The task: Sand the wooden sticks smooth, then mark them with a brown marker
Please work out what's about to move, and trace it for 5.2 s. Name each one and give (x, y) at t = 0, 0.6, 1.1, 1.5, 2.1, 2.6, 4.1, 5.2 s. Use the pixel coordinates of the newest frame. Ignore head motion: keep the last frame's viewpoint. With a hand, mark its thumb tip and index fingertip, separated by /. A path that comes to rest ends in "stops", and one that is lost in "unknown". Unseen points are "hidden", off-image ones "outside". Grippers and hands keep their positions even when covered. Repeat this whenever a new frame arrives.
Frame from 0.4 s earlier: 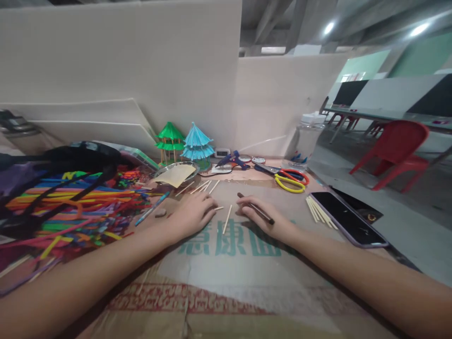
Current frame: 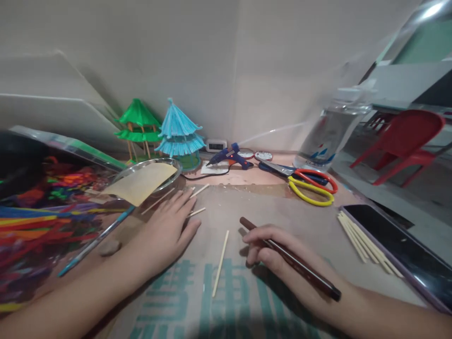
brown marker: (290, 258) (295, 247) (313, 232) (292, 240) (275, 246) (269, 240) (270, 237) (272, 244)
brown marker cap: (247, 224) (250, 231) (233, 238) (221, 243) (199, 252) stops
single wooden stick: (220, 263) (220, 263) (220, 263) (219, 275) (240, 296) stops
left hand: (199, 220)/(196, 198) (204, 227)/(208, 210) (196, 230)/(186, 241) (222, 289)/(224, 246) (236, 337)/(244, 303) (235, 334)/(248, 298) outside/(250, 315) outside/(249, 316)
right hand: (257, 253)/(244, 245) (277, 230)/(245, 229) (278, 214)/(278, 233) (259, 226)/(261, 235) (246, 242)/(256, 245) (243, 238)/(252, 244) (245, 236)/(254, 241) (245, 244)/(259, 251)

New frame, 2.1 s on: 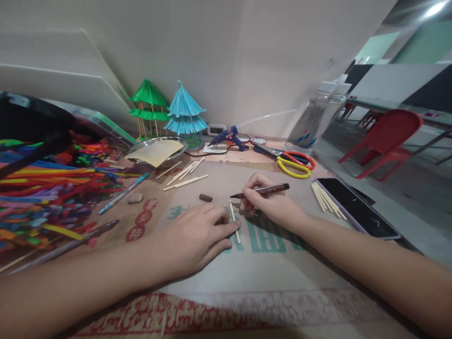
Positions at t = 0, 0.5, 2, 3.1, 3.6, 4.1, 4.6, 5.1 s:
right hand: (240, 189)/(248, 192) (239, 189)/(245, 193) (240, 188)/(246, 192) (240, 192)/(249, 198) (240, 196)/(249, 201) (240, 194)/(249, 200) (240, 190)/(249, 198) (240, 196)/(248, 202)

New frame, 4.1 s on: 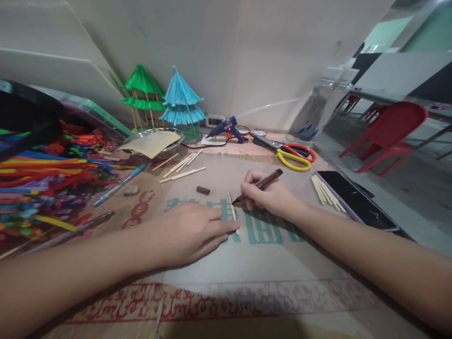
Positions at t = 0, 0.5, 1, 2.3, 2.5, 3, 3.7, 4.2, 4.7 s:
brown marker: (258, 186) (258, 185) (258, 190) (257, 186) (257, 187) (256, 189) (256, 186) (254, 183) (314, 188)
right hand: (238, 187)/(247, 193) (237, 183)/(247, 190) (237, 189)/(246, 195) (238, 184)/(246, 190) (237, 187)/(246, 193) (236, 188)/(245, 194) (236, 189)/(239, 189) (237, 184)/(242, 188) (288, 185)/(293, 182)

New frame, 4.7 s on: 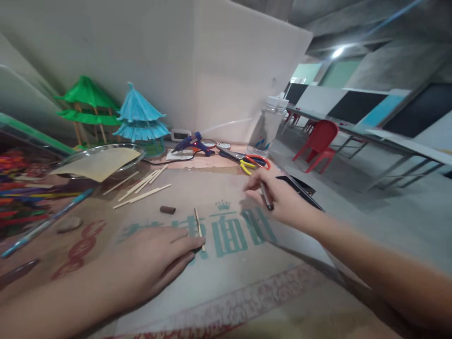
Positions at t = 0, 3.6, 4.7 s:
brown marker: (266, 194) (228, 194) (217, 197)
right hand: (246, 194)/(250, 191) (215, 192)/(215, 196) (203, 201)/(203, 200)

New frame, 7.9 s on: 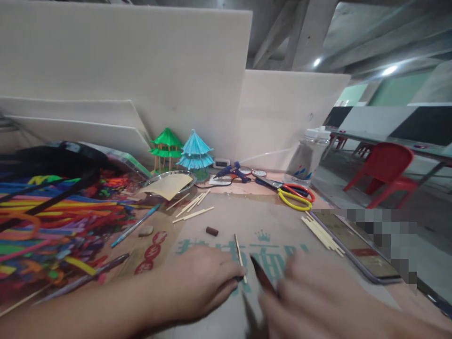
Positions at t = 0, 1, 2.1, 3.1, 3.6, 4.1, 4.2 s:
brown marker: (263, 278) (261, 225) (261, 228) (261, 229) (260, 233) (259, 224) (259, 224)
right hand: (271, 323)/(256, 334) (246, 226)/(253, 229) (245, 230)/(253, 233) (245, 232)/(254, 233) (244, 238)/(253, 237) (246, 223)/(247, 227) (245, 224)/(247, 227)

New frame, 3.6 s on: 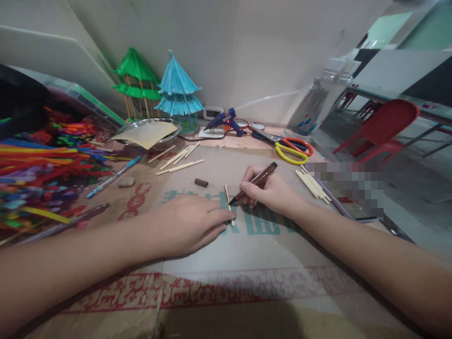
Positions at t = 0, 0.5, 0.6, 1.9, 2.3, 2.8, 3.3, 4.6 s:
right hand: (236, 189)/(245, 188) (238, 174)/(239, 178) (237, 176)/(240, 179) (238, 174)/(238, 178) (237, 179)/(239, 182) (237, 185)/(237, 189) (239, 185)/(239, 189) (237, 175)/(238, 178)

